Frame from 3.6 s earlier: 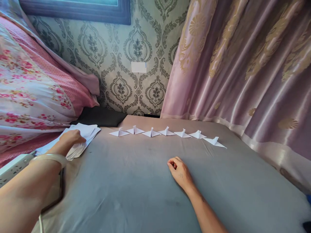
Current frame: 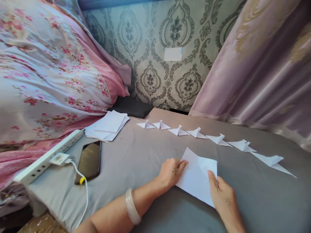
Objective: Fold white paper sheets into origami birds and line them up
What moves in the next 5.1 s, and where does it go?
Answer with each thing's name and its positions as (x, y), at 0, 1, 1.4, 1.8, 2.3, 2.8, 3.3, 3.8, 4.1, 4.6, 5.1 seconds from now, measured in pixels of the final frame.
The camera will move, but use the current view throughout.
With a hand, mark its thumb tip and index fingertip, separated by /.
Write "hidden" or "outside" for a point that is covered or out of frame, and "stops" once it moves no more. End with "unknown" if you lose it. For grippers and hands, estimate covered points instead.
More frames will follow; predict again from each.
white square paper sheet: (198, 176) (214, 171) (217, 170) (217, 161) (202, 165) (196, 187) (198, 181) (195, 179) stops
left hand: (189, 163)/(178, 173) (196, 172)/(187, 174) (198, 171)/(185, 173) (205, 178)/(200, 173) (193, 171)/(191, 164) (176, 186)/(188, 189) (184, 174)/(179, 185) (182, 175)/(176, 181) (180, 172)/(175, 179) (179, 173)/(174, 179) (181, 176)/(184, 177)
right hand: (209, 172)/(212, 188) (236, 175)/(231, 185) (235, 173)/(233, 173) (227, 172)/(226, 168) (226, 186)/(234, 169) (217, 207)/(203, 198) (211, 186)/(215, 204) (205, 183)/(218, 200) (205, 182)/(219, 199) (204, 182)/(218, 199) (211, 188)/(203, 189)

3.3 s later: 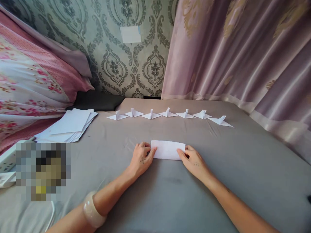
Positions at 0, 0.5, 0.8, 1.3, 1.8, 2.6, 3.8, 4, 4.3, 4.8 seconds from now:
white square paper sheet: (168, 150) (166, 150) (166, 150) (166, 150) (166, 149) (165, 150) (164, 150) (162, 149) (162, 147) (165, 152)
left hand: (156, 148)/(153, 159) (155, 150)/(151, 156) (154, 149)/(150, 156) (153, 149)/(149, 156) (154, 151)/(158, 152) (150, 157)/(157, 151) (153, 146)/(153, 142) (151, 147)/(153, 140) (157, 151)/(152, 138) (154, 150)/(152, 138)
right hand: (178, 150)/(183, 163) (175, 151)/(185, 159) (175, 150)/(185, 159) (175, 150)/(185, 158) (178, 152)/(173, 155) (158, 171)/(154, 157) (178, 151)/(180, 143) (176, 150)/(178, 141) (174, 148)/(174, 137) (174, 148)/(179, 138)

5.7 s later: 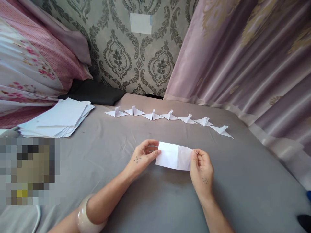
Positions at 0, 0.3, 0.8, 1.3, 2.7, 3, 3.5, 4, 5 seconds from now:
white square paper sheet: (174, 157) (173, 157) (170, 155) (167, 156) (164, 157) (164, 153) stops
left hand: (162, 150)/(159, 145) (159, 149)/(157, 151) (159, 155)/(164, 155) (157, 163)/(163, 164) (148, 157)/(156, 159) (155, 156)/(150, 160) (151, 149)/(145, 156) (150, 149)/(146, 156) (149, 151)/(153, 153)
right hand: (192, 152)/(193, 152) (192, 155)/(192, 153) (180, 157)/(184, 147) (179, 165)/(170, 161) (179, 167)/(171, 159) (176, 162)/(174, 164) (176, 156)/(180, 165) (177, 156)/(179, 164) (176, 164)/(168, 166)

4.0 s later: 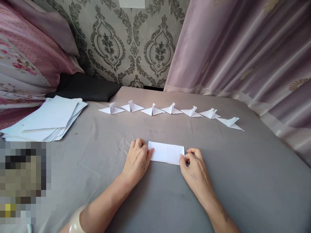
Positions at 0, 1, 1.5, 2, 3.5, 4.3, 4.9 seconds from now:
white square paper sheet: (166, 153) (168, 154) (167, 153) (164, 154) (166, 154) (167, 144) (169, 140)
left hand: (151, 149)/(147, 157) (150, 152)/(155, 153) (163, 159)/(156, 149) (143, 159)/(153, 149) (143, 155)/(147, 142) (172, 167)/(173, 156) (178, 161)/(173, 142)
right hand: (181, 156)/(184, 164) (181, 166)/(172, 168) (170, 160)/(173, 160) (158, 160)/(170, 156) (187, 160)/(186, 155) (185, 160)/(179, 155) (189, 161)/(181, 158)

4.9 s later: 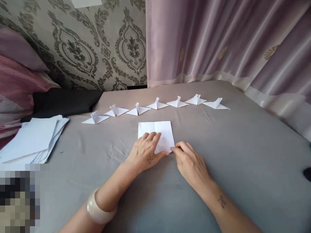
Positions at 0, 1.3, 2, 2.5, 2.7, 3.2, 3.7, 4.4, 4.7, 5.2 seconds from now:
left hand: (168, 154)/(161, 137) (167, 154)/(166, 156) (162, 148)/(166, 152) (163, 149)/(167, 153) (163, 148)/(167, 152) stops
right hand: (179, 152)/(171, 151) (178, 151)/(176, 153) (180, 149)/(177, 152) (179, 152)/(176, 153) (179, 150)/(177, 153) (178, 149)/(178, 153) (185, 150)/(181, 150) (180, 151)/(178, 155) (179, 152)/(179, 155) (182, 154)/(180, 154)

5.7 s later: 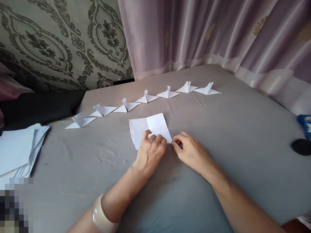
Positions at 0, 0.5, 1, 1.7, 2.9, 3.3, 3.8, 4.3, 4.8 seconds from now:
white square paper sheet: (150, 131) (150, 131) (149, 131) (151, 132) (148, 133) (147, 132) (147, 132) (147, 133) (144, 139)
left hand: (157, 141)/(161, 146) (157, 141)/(160, 147) (159, 143)/(161, 147) (145, 140)/(145, 141) (141, 139)/(135, 143) (141, 135)/(137, 142) (143, 134)/(135, 142) (143, 129)/(136, 141) (126, 145)/(132, 153)
right hand: (176, 143)/(174, 146) (175, 142)/(175, 141) (172, 151)/(165, 151) (162, 159)/(163, 144) (157, 159)/(160, 143) (149, 158)/(156, 142) (148, 161)/(152, 142) (151, 159)/(151, 143) (154, 151)/(149, 152)

